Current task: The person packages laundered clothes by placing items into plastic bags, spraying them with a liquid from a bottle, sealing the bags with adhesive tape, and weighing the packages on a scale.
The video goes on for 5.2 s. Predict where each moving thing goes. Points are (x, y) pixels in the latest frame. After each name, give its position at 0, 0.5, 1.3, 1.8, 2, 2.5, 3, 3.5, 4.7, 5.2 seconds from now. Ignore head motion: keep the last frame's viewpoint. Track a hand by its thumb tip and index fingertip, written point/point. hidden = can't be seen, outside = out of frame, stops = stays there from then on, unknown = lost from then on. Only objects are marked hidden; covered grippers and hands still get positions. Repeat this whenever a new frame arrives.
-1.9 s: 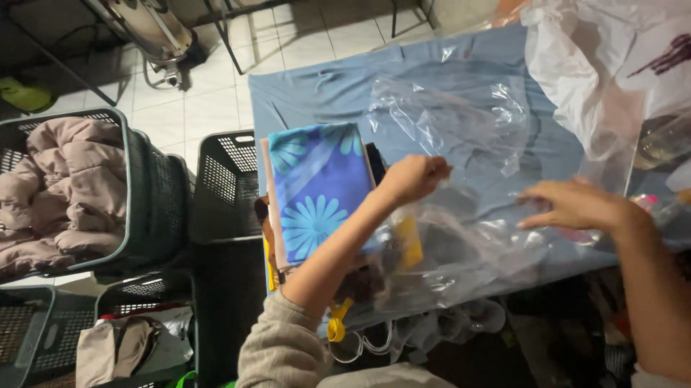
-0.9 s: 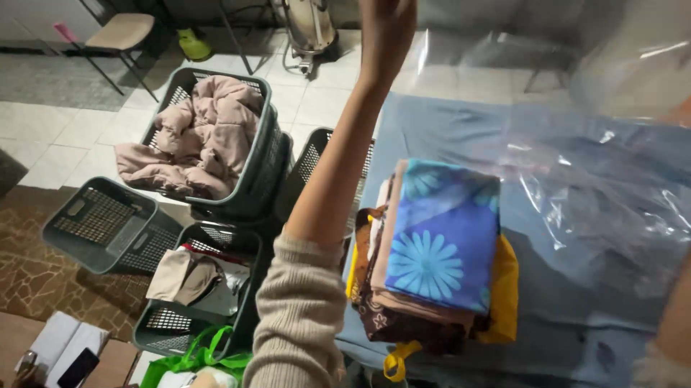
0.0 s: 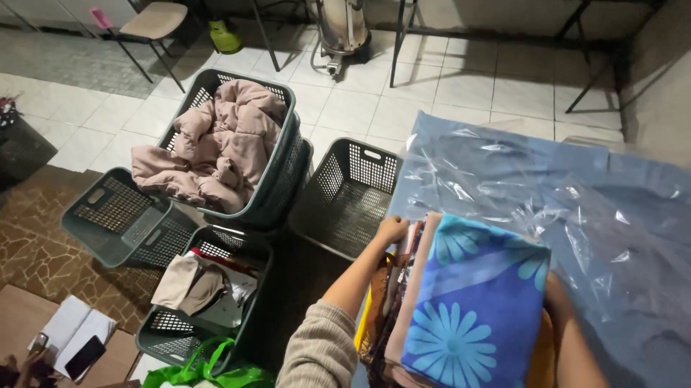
clear plastic bag: (475, 178) (475, 182) (468, 188) (467, 186) (468, 187) (468, 187) (463, 201) (455, 222) (463, 222) (468, 224)
stack of folded clothes with blue floral cloth: (470, 302) (470, 302) (470, 302) (470, 302) (470, 302) (458, 318) (454, 345) (445, 380) stops
left hand: (410, 217)/(403, 222) (412, 216)/(414, 225) (401, 224)/(395, 231) (415, 228)/(420, 234) (417, 227)/(422, 235) (412, 232)/(419, 237) (404, 242)/(408, 244) (395, 259)/(400, 260) (375, 278)/(384, 274) (388, 269)/(404, 259)
right hand: (526, 262)/(527, 259) (521, 254)/(521, 250) (522, 284)/(520, 278) (510, 279)/(507, 273) (510, 272)/(506, 266) (503, 273)/(498, 267) (494, 291)/(488, 284) (492, 322)/(484, 313) (528, 332)/(538, 335) (531, 325)/(537, 308)

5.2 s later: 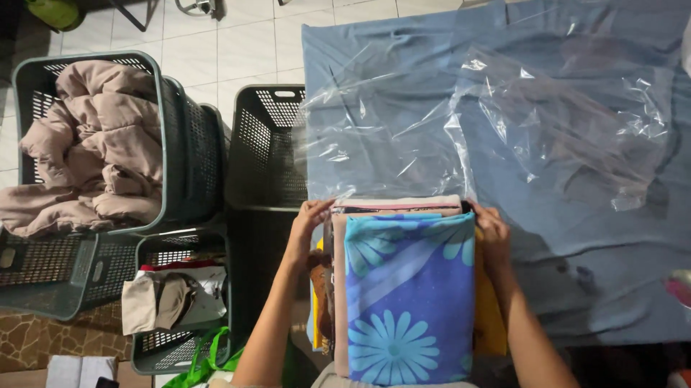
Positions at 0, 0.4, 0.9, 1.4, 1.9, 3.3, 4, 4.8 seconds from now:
clear plastic bag: (383, 140) (386, 140) (387, 141) (388, 143) (382, 142) (378, 150) (385, 151) (396, 165)
left hand: (321, 217)/(333, 201) (345, 221)/(342, 198) (348, 217)/(346, 207) (342, 231)/(341, 215) (348, 192)/(349, 193) (403, 208)/(388, 202) (395, 229)/(383, 229) (337, 238)/(334, 223)
right hand: (469, 214)/(471, 196) (455, 227)/(461, 198) (444, 234)/(449, 207) (488, 231)/(484, 221) (371, 262)/(354, 235) (423, 208)/(431, 190) (457, 203)/(471, 191) (463, 251)/(470, 227)

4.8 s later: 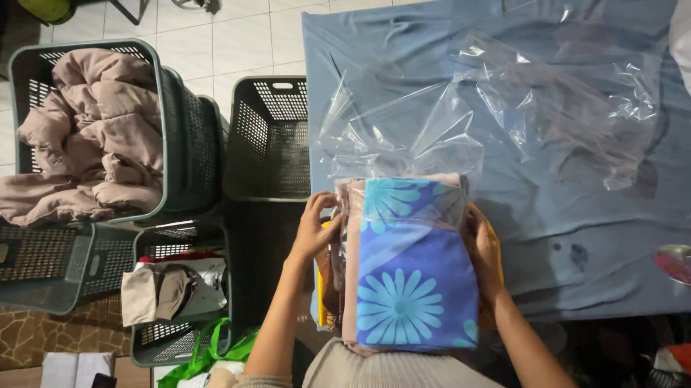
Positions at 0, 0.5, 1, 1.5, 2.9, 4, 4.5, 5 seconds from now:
clear plastic bag: (397, 145) (395, 149) (398, 147) (391, 188) (398, 206) (395, 221) (406, 254) (432, 174)
stack of folded clothes with blue floral cloth: (408, 264) (409, 262) (406, 254) (411, 268) (403, 267) (403, 261) (407, 267) (431, 173)
left hand: (341, 218)/(337, 203) (333, 204)/(327, 198) (336, 205)/(337, 208) (332, 270)/(334, 263) (332, 259)/(326, 250) (330, 284)/(335, 275) (328, 339)/(337, 326) (320, 182)/(319, 215)
right hand: (463, 227)/(470, 205) (452, 214)/(446, 212) (442, 247)/(436, 241) (454, 289)/(450, 273) (464, 269)/(457, 259) (459, 281)/(447, 275) (472, 338)/(453, 334) (562, 177)/(558, 196)

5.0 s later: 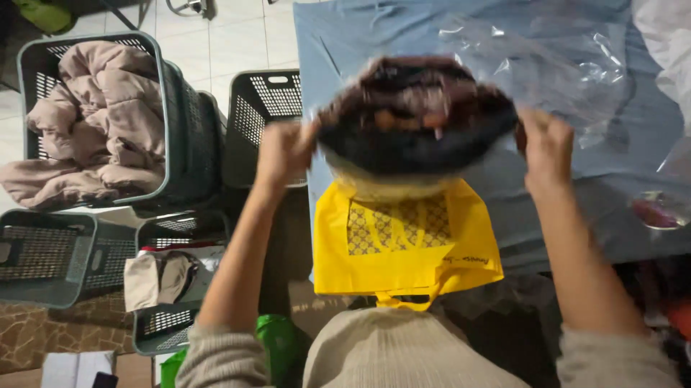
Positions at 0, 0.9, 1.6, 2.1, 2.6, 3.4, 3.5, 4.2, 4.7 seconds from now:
clear plastic bag: (412, 124) (382, 111) (315, 166) outside outside (366, 384) stops
stack of folded clothes with blue floral cloth: (412, 124) (384, 117) (319, 168) outside outside (365, 379) stops
right hand: (527, 112)/(525, 133) (510, 54)/outside (347, 117)/(358, 139) outside outside outside outside outside outside

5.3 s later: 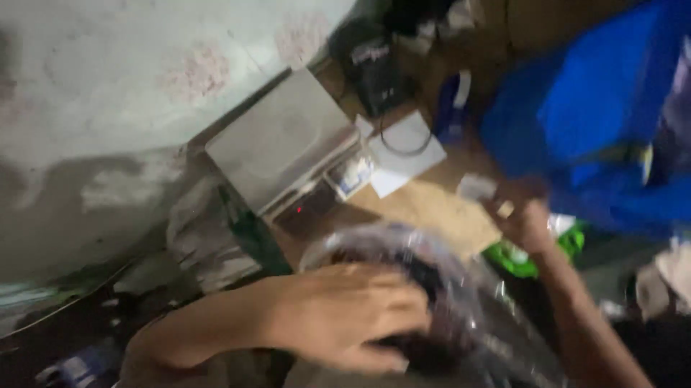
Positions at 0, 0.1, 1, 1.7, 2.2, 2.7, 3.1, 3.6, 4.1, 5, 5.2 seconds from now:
clear plastic bag: (416, 286) (409, 287) (428, 248) (421, 276) (407, 299) stops
white printed receipt: (476, 189) (504, 200) hidden hidden hidden hidden hidden hidden hidden hidden hidden
white printed receipt: (364, 126) (364, 126) (364, 126) (364, 126) (364, 126) (368, 131) (364, 114) (399, 127) (408, 122) (420, 120) (406, 124)
left hand: (392, 366)/(415, 323) (396, 350)/(422, 281) outside outside outside/(284, 339) (242, 252)/(254, 241) (335, 119)/(375, 117) (387, 102)/(407, 83) (382, 132)/(381, 124) (393, 156)/(401, 153) (373, 148)/(380, 146)
right hand: (484, 203)/(495, 200) (519, 213)/(529, 219) (432, 290)/(431, 274) (418, 293)/(410, 276) (476, 222)/(464, 229) (376, 141)/(368, 135) (397, 156)/(388, 143) (432, 183)/(426, 177) (443, 121)/(442, 123) (442, 95)/(437, 91) (433, 110)/(430, 107)

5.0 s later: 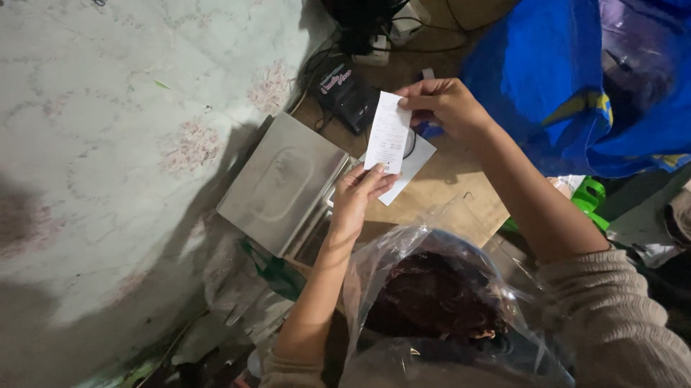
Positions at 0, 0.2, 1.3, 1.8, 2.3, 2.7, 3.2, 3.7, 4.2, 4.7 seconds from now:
clear plastic bag: (437, 302) (437, 302) (437, 302) (437, 302) (437, 302) (437, 302) (437, 302) (437, 302) (418, 283) (430, 298)
stack of folded clothes with blue floral cloth: (437, 302) (437, 302) (437, 302) (437, 302) (437, 302) (437, 302) (437, 302) (437, 302) (437, 302) (426, 317)
white printed receipt: (389, 133) (380, 139) (373, 146) (374, 148) (374, 149) (365, 149) (368, 163) (353, 145) stops
left hand: (379, 169)/(387, 163) (361, 166)/(367, 162) (369, 178)/(375, 171) (373, 180)/(378, 173) (373, 181)/(379, 174) (349, 176)/(353, 168) (303, 223)/(309, 213) (426, 305)/(436, 275) (472, 238)/(471, 222) (451, 319)/(460, 278)
right hand: (405, 102)/(400, 100) (403, 116)/(401, 114) (382, 116)/(377, 113) (380, 119)/(375, 115) (379, 119)/(373, 115) (393, 129)/(390, 127) (367, 157)/(368, 157) (486, 175)/(481, 174) (466, 334)/(472, 319) (481, 324)/(488, 299)

